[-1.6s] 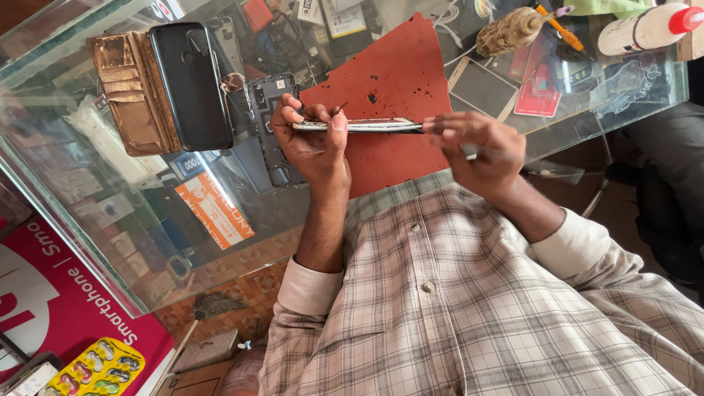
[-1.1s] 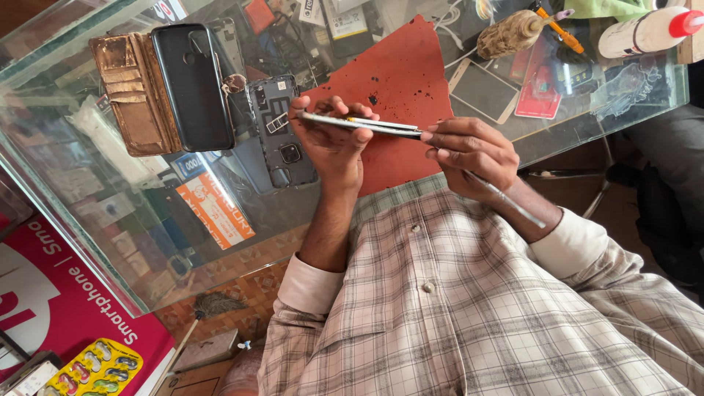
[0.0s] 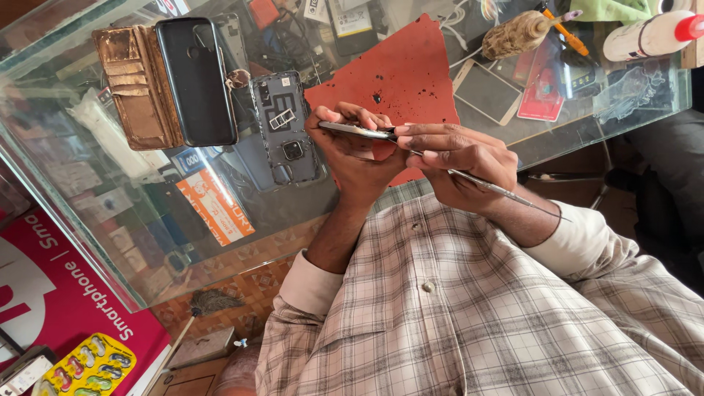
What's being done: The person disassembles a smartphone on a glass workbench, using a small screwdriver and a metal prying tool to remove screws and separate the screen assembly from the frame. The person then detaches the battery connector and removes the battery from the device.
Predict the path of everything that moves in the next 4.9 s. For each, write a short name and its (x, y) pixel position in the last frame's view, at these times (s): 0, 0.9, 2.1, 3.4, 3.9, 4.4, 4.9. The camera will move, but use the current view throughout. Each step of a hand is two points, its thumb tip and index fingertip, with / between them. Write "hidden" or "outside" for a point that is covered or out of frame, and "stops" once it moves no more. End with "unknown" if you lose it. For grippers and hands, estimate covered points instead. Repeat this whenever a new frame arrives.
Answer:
smartphone body with exposed circuit board: (365, 133) (368, 147) (396, 151) (400, 154) (346, 143) stops
white phone midframe: (363, 130) (367, 144) (395, 150) (399, 154) (342, 140) (345, 133) (353, 125)
left hand: (412, 145)/(343, 116) (418, 155)/(347, 135) (435, 156)/(383, 138) (440, 165)/(393, 118) (299, 141)/(309, 66) (298, 125)/(302, 78) (293, 123)/(308, 82)
right hand: (411, 149)/(430, 150) (428, 154)/(439, 154) (443, 151)/(449, 158) (413, 158)/(426, 150) (381, 206)/(400, 137) (372, 184)/(384, 114) (386, 177)/(389, 120)

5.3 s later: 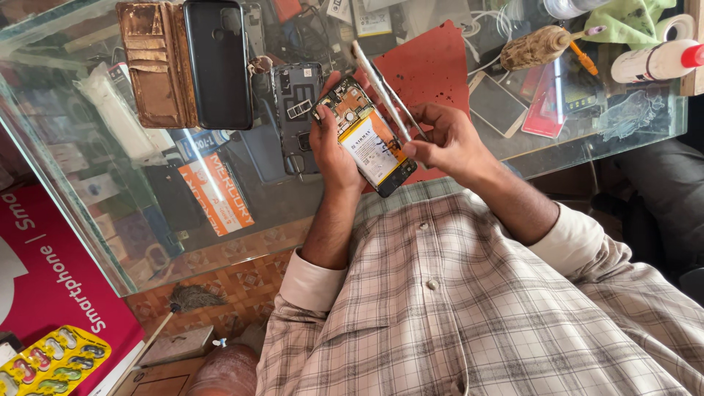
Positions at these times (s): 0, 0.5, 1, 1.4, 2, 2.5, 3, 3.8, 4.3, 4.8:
smartphone body with exposed circuit board: (365, 136) (333, 155) (336, 177) (363, 175) (385, 172) (394, 172) (392, 172) (373, 160) (369, 155) (363, 148)
white phone midframe: (385, 97) (379, 84) (333, 93) stops
white and orange phone battery: (372, 148) (342, 167) (355, 196) (381, 192) (398, 192) (403, 193) (407, 195) (380, 172) (379, 168) (377, 162)
metal prying tool: (416, 123) (400, 105) (403, 102) (487, 60) (501, 70) (501, 70) (501, 70) (501, 70) (474, 95) (484, 204)
left hand: (318, 106)/(335, 74) (282, 133)/(299, 93) (350, 172)/(303, 127) (379, 164)/(342, 127) (393, 172)/(370, 130) (395, 151)/(385, 119) (405, 152)/(376, 124) (354, 135)/(340, 95) (355, 129)/(349, 90) (351, 118)/(338, 78)
right hand: (407, 147)/(399, 118) (415, 117)/(388, 103) (404, 136)/(413, 101) (500, 99)/(501, 75) (430, 163)/(433, 154) (424, 159)/(428, 150) (428, 162)/(436, 148) (492, 108)/(505, 102) (490, 121)/(487, 133) (429, 198)/(437, 196)

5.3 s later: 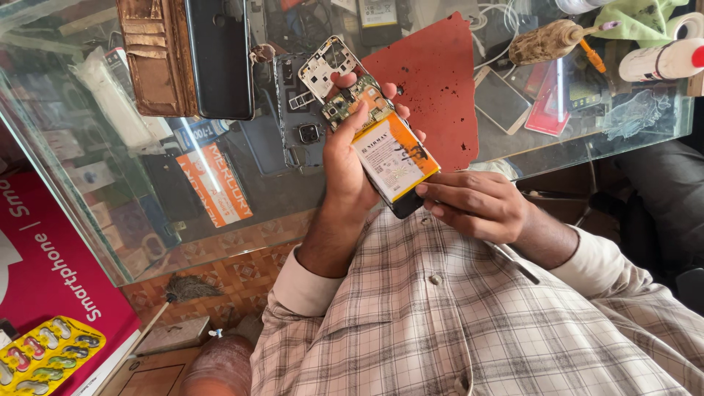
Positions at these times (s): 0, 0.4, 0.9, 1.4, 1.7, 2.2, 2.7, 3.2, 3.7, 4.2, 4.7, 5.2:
smartphone body with exposed circuit board: (376, 146) (370, 136) (393, 143) (397, 143) (392, 140) (385, 118) (411, 106) stops
white and orange phone battery: (395, 157) (409, 154) (430, 170) (435, 166) (430, 175) (497, 139) (486, 147) (452, 181) (456, 172) (440, 179) (439, 189) (449, 191)
metal prying tool: (495, 244) (468, 128) (465, 135) (465, 133) (461, 148) (483, 226) (499, 222) (569, 173) (560, 123) (519, 72) (540, 83) (540, 83)
left hand: (357, 108)/(353, 78) (380, 125)/(349, 91) (404, 143)/(394, 111) (417, 147)/(402, 121) (400, 140)/(385, 107) (386, 97)/(356, 61) (421, 94)/(404, 62) (435, 155)/(431, 156) (439, 152)/(442, 147) (432, 157)/(429, 155) (454, 193)/(427, 161) (448, 181)/(434, 152)
right hand: (428, 201)/(451, 209) (474, 144)/(458, 132) (424, 164)/(431, 149) (426, 153)/(439, 149) (437, 157)/(444, 153) (485, 171)/(499, 184) (487, 161)/(501, 172) (471, 159)/(472, 157) (481, 136)/(474, 132) (521, 111)/(536, 85) (467, 178)/(472, 177) (503, 174)/(479, 169)

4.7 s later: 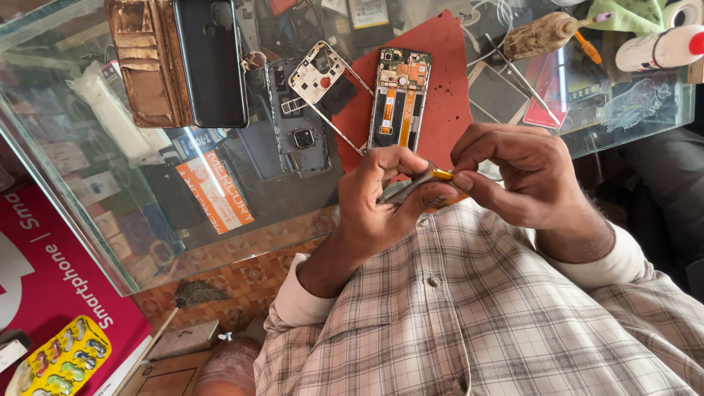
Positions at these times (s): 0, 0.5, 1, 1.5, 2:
white and orange phone battery: (429, 189) (438, 191) (431, 190) (426, 184) (458, 196)
left hand: (444, 193)/(416, 162) (437, 181)/(422, 153) (436, 176)/(422, 151) (414, 175)/(405, 162) (471, 231)/(449, 227)
right hand: (457, 178)/(461, 176) (492, 173)/(467, 169) (466, 183)/(473, 182) (485, 172)/(481, 162) (486, 183)/(492, 167)

